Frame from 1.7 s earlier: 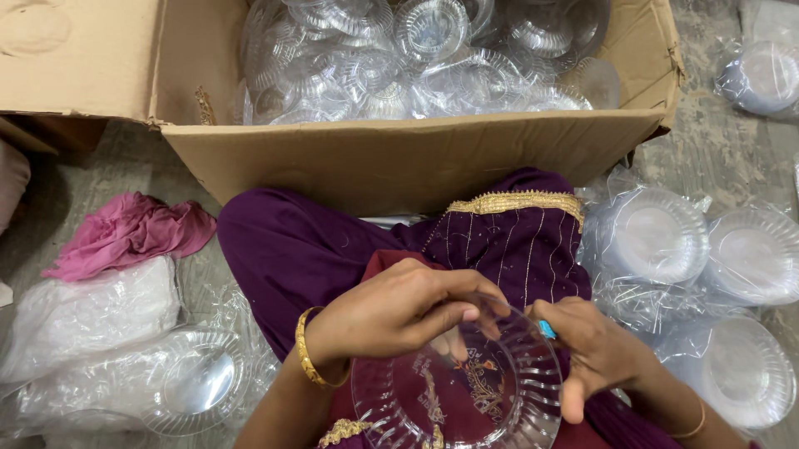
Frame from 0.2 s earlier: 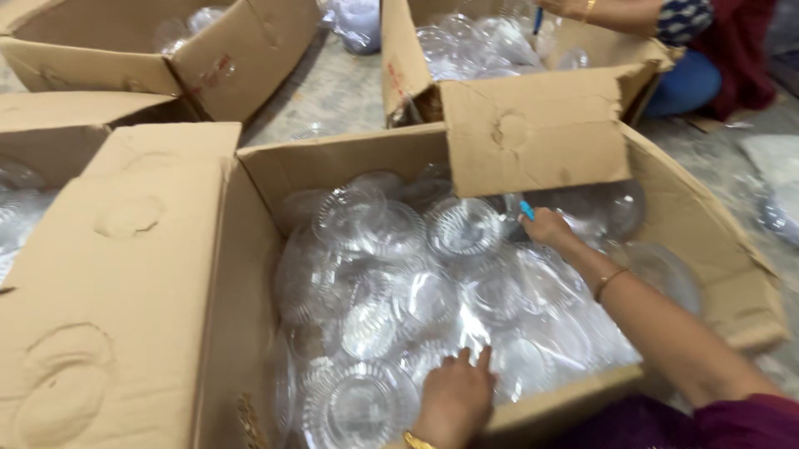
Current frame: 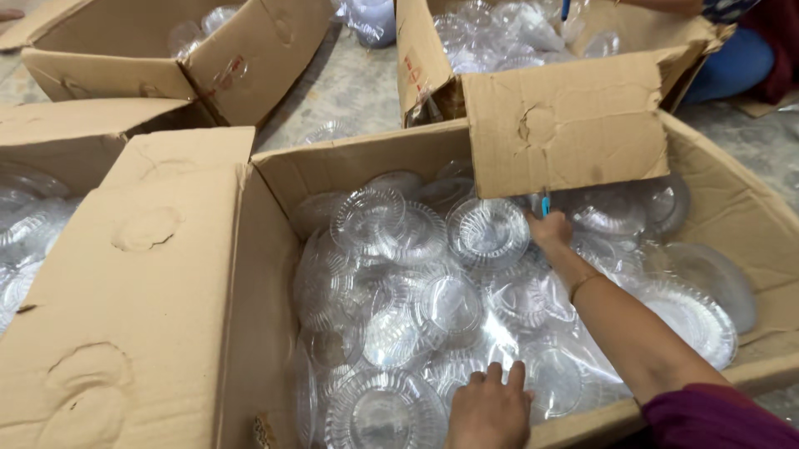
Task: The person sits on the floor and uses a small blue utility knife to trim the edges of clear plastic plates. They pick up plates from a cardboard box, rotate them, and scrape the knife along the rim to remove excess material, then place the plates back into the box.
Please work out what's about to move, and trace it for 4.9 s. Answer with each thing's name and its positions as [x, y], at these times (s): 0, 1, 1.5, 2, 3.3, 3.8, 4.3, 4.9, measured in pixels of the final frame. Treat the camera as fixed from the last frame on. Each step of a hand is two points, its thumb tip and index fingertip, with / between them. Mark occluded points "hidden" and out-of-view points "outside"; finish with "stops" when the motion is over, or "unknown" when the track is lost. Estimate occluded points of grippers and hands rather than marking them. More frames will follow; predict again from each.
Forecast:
blue utility knife: [544, 205] [705, 392] outside outside outside outside outside outside
clear fluted plastic plate: hidden [617, 372] [670, 447] outside outside outside outside outside
stack of clear plastic plates: hidden [589, 409] outside outside outside stops
left hand: [529, 394]/[512, 366] [545, 445]/[496, 367] outside/[503, 441] outside outside outside outside outside
right hand: [516, 201]/[543, 213] [652, 389]/[653, 346] [765, 420]/[754, 393] outside outside outside outside outside

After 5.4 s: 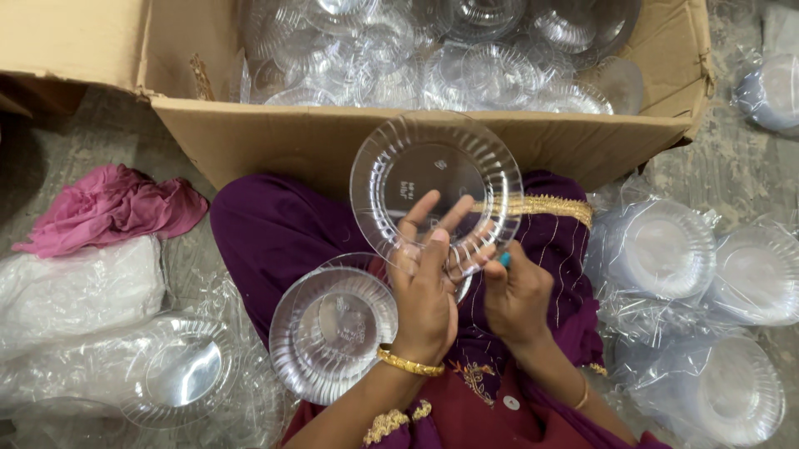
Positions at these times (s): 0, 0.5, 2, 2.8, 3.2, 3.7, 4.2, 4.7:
blue utility knife: [504, 258] [520, 245] [523, 264] [528, 270] [527, 272] [515, 285] [548, 266] [560, 262]
clear fluted plastic plate: [436, 197] [439, 201] [429, 196] [456, 208] [462, 212] [465, 214] [469, 215] [472, 215]
left hand: [437, 230]/[436, 197] [436, 232]/[435, 199] [450, 245]/[454, 209] [464, 253]/[475, 225] [468, 251]/[485, 229] [468, 252]/[488, 234] [470, 255]/[490, 236] [470, 259]/[490, 241]
right hand: [489, 268]/[494, 266] [477, 268]/[489, 231] [535, 249]/[513, 233] [487, 296]/[506, 263] [489, 296]/[506, 265] [481, 298]/[497, 268] [484, 306]/[524, 263] [496, 307]/[536, 260]

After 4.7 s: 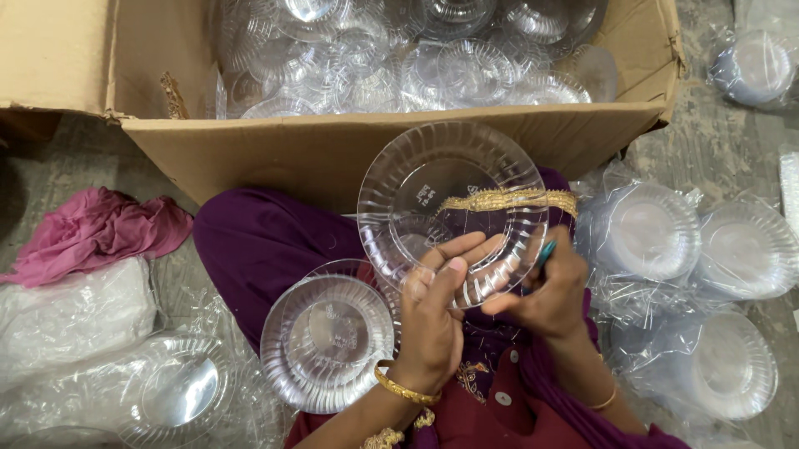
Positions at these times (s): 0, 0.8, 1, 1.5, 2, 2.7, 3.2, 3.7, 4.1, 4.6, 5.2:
blue utility knife: [546, 253] [519, 278] [559, 255] [499, 264] [511, 292] [533, 330] [557, 340] [539, 319] [540, 330] [546, 349] [549, 356]
clear fluted plastic plate: [453, 215] [447, 208] [455, 215] [434, 262] [425, 259] stops
large clear plastic plate: hidden hidden hidden [350, 313] [438, 314] [436, 334] [461, 390] [465, 393] [463, 392] [452, 388] [449, 388]
left hand: [456, 257]/[475, 238] [447, 257]/[470, 235] [453, 257]/[477, 241] [316, 288]/[305, 272] [373, 266]/[381, 251] [406, 277]/[429, 267] [500, 310]/[494, 344] [509, 318]/[501, 356] [507, 324]/[498, 356] [495, 312]/[489, 347] [487, 316]/[481, 350]
right hand: [485, 303]/[524, 253] [489, 293]/[502, 268] [553, 249]/[535, 226] [482, 268]/[489, 252] [476, 282]/[464, 273] [510, 321]/[480, 304] [563, 339]/[534, 340] [546, 318]/[525, 317] [549, 333]/[530, 337] [551, 344]/[532, 355] [552, 355]/[534, 371]

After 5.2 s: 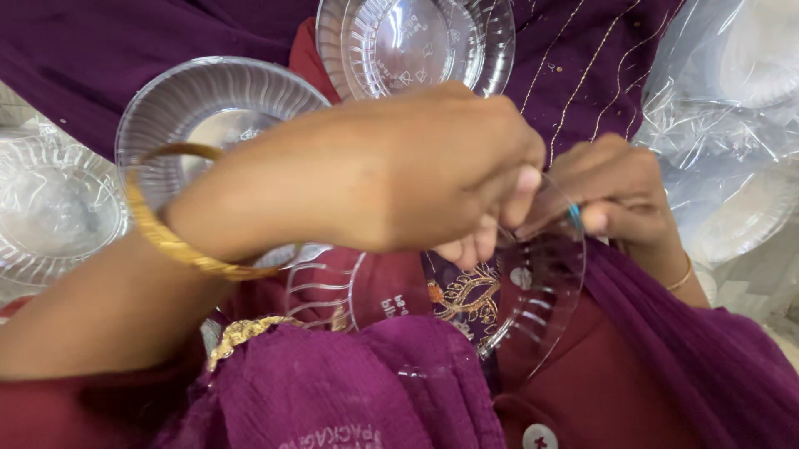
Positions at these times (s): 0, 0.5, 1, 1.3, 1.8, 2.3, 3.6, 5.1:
blue utility knife: [574, 216] [568, 230] [565, 261] [567, 216] [554, 246] [677, 116] [604, 90] [773, 83]
large clear plastic plate: [436, 274] [424, 282] [406, 266] [421, 258] [411, 255] outside [471, 32] outside
left hand: [521, 171]/[494, 220] [486, 164]/[481, 212] [432, 131]/[443, 176] [417, 130]/[435, 170] [362, 129]/[399, 163] [522, 119]/outside [185, 65]/[177, 50] [499, 36]/outside
right hand: [586, 222]/[542, 227] [588, 237]/[531, 229] [584, 265]/[523, 244] [577, 313]/[531, 197] [563, 323]/[508, 229] [659, 61]/[633, 54] [568, 34]/[567, 27] [630, 225]/[700, 85]

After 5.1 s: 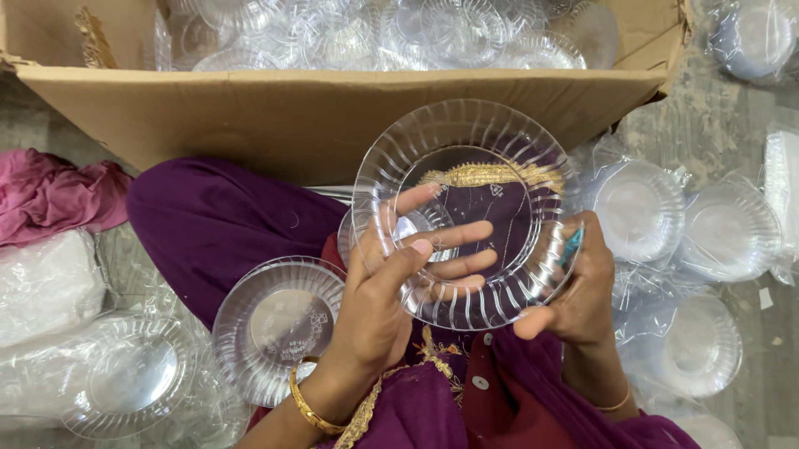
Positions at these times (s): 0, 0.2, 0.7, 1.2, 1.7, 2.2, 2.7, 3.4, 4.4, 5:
blue utility knife: [572, 246] [569, 248] [558, 253] [544, 252] [528, 248] [507, 254] [540, 249] [437, 255] [491, 252] [473, 281]
large clear plastic plate: [466, 215] [465, 214] [458, 214] [444, 202] [435, 193] [422, 187] [429, 177] [369, 278] [408, 231] [391, 258]
left hand: [419, 238]/[426, 186] [415, 237]/[426, 185] [410, 237]/[421, 185] [405, 229]/[409, 180] [405, 226]/[399, 178] [401, 226]/[387, 183] [410, 218]/[406, 167] [293, 231]/[297, 228] [318, 234]/[317, 229] [327, 223]/[330, 182]
right hand: [524, 329]/[552, 249] [520, 335]/[537, 252] [509, 320]/[529, 253] [511, 287]/[515, 231] [500, 269]/[505, 246] [477, 274]/[492, 240] [534, 219]/[522, 201] [399, 260]/[398, 257] [473, 223]/[446, 222] [444, 270]/[424, 276]

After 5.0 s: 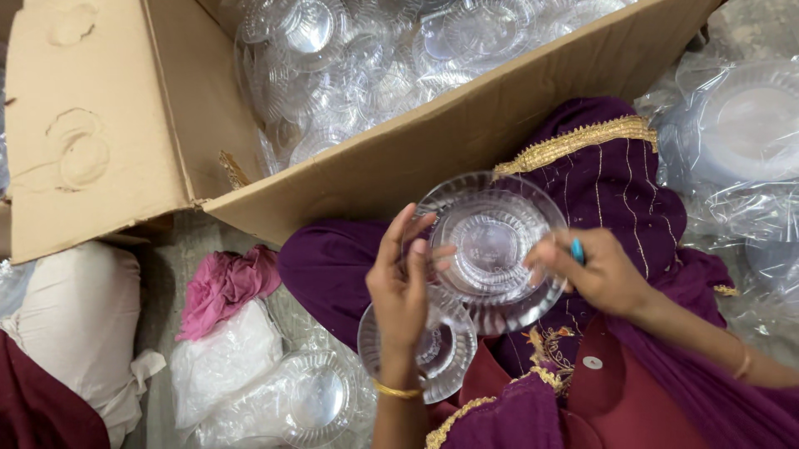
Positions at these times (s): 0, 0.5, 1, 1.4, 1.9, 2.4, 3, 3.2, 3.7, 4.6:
blue utility knife: [577, 252] [647, 303] [619, 296] [634, 307] [649, 330] [649, 268] [574, 222] [485, 263] [473, 272] [459, 276]
large clear plastic plate: [487, 253] [541, 377] [553, 379] [549, 383] [544, 384] [534, 329] [499, 238] stops
left hand: [421, 240]/[413, 206] [482, 293]/[517, 259] [508, 292]/[544, 269] [500, 298]/[535, 271] [486, 311]/[522, 276] [412, 268]/[414, 238] outside outside outside outside
right hand: [541, 250]/[526, 261] [728, 423]/[641, 329] [736, 425]/[597, 307] [725, 430]/[588, 283] [712, 416]/[623, 339] [620, 272]/[607, 276] [551, 229]/[552, 216] [467, 293]/[463, 262] [456, 298]/[459, 278] [443, 298]/[447, 277]

